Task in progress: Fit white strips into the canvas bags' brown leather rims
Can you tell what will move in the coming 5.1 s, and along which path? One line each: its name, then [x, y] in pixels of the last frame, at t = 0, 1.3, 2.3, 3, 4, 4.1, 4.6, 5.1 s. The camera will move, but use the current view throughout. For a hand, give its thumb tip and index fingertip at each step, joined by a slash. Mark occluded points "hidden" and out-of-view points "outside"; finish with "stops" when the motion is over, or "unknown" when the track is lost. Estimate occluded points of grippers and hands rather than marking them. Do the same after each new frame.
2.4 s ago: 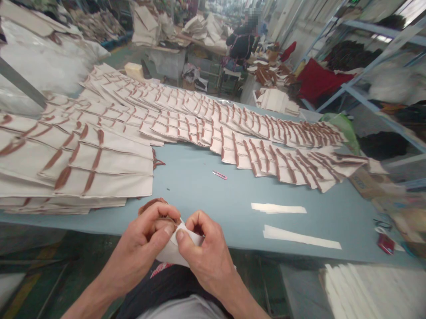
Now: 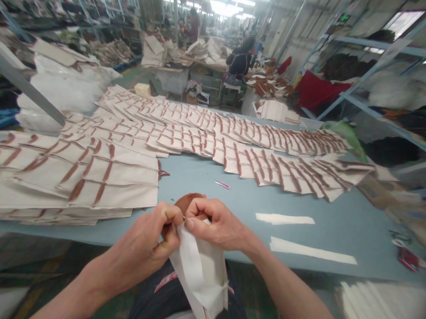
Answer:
canvas bag with brown leather rim: [198, 261] [199, 262] [195, 275] [190, 274] [185, 276] [186, 276] [186, 281] [193, 276]
left hand: [168, 224]/[171, 232] [190, 223]/[181, 244] [181, 229]/[176, 247] [167, 246]/[188, 240] [173, 233]/[170, 246] [174, 234]/[175, 243] [177, 267]/[155, 277] [190, 232]/[166, 258]
right hand: [182, 225]/[197, 228] [192, 219]/[199, 228] [188, 244]/[195, 236] [182, 241]/[191, 242] [194, 247]/[195, 251] [194, 244]/[195, 248] [190, 256]/[190, 271] [196, 245]/[198, 258]

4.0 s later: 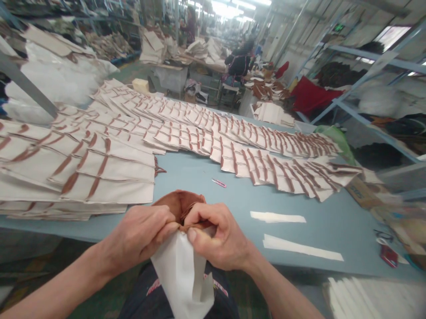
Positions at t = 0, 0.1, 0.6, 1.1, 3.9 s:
canvas bag with brown leather rim: [182, 264] [183, 263] [184, 266] [191, 263] hidden
left hand: [171, 223]/[168, 237] [172, 224]/[173, 234] [177, 251]/[154, 264] [188, 221]/[165, 246] unknown
right hand: [192, 237]/[193, 240] [192, 234]/[193, 238] [189, 243]/[188, 257] [194, 234]/[196, 246] unknown

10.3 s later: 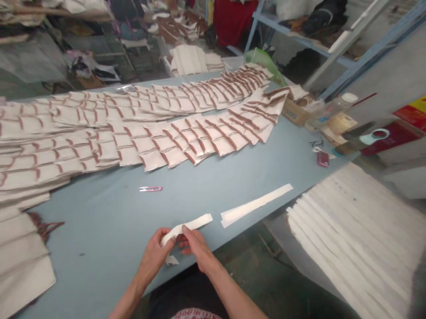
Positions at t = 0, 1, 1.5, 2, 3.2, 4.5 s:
bundle of short white strips: [186, 227] [16, 272] [67, 222] [51, 235] outside [62, 309]
left hand: [175, 234]/[172, 236] outside/[34, 303] [34, 280]/[75, 244] unknown
right hand: [185, 226]/[181, 234] outside/[22, 274] [61, 241]/[67, 252] [38, 271]/[57, 272] outside [67, 318]/[77, 306]

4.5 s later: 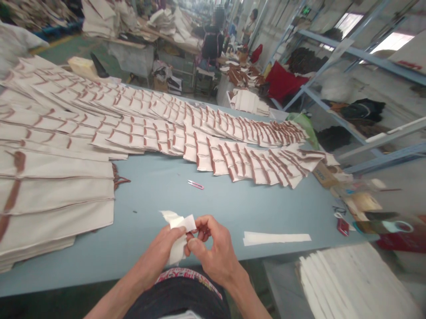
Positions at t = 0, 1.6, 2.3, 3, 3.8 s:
bundle of short white strips: [177, 232] [182, 244] [176, 236] [183, 229] [186, 236]
single white strip: [190, 222] [234, 169] [219, 201] [220, 198] [220, 198]
left hand: [187, 226]/[187, 244] [192, 238]/[201, 241] [191, 222]/[191, 223] [181, 210]/[198, 205] [196, 219]/[205, 223]
right hand: [191, 237]/[192, 234] [234, 162]/[235, 165] [218, 216]/[220, 210] [193, 238]/[190, 238] [200, 222]/[199, 233]

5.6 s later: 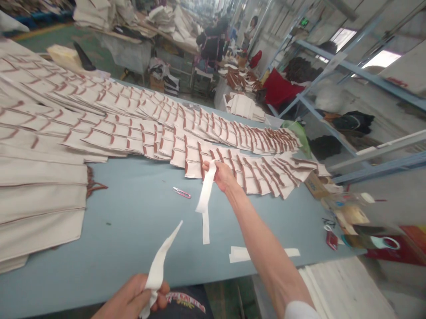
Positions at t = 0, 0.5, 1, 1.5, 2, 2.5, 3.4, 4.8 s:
bundle of short white strips: hidden hidden [129, 268] [128, 263] [134, 268] [134, 279] [129, 309] hidden
single white strip: [206, 188] [203, 172] [194, 177] [187, 214] [183, 230] stops
single white strip: hidden hidden hidden hidden hidden hidden [157, 273] [170, 232]
right hand: [207, 157]/[205, 159] [200, 161]/[202, 164] [206, 171]/[204, 173] [193, 233]/[192, 235] [195, 250]/[194, 237] [152, 305]/[140, 298] [154, 283]/[153, 293] [204, 162]/[206, 167]

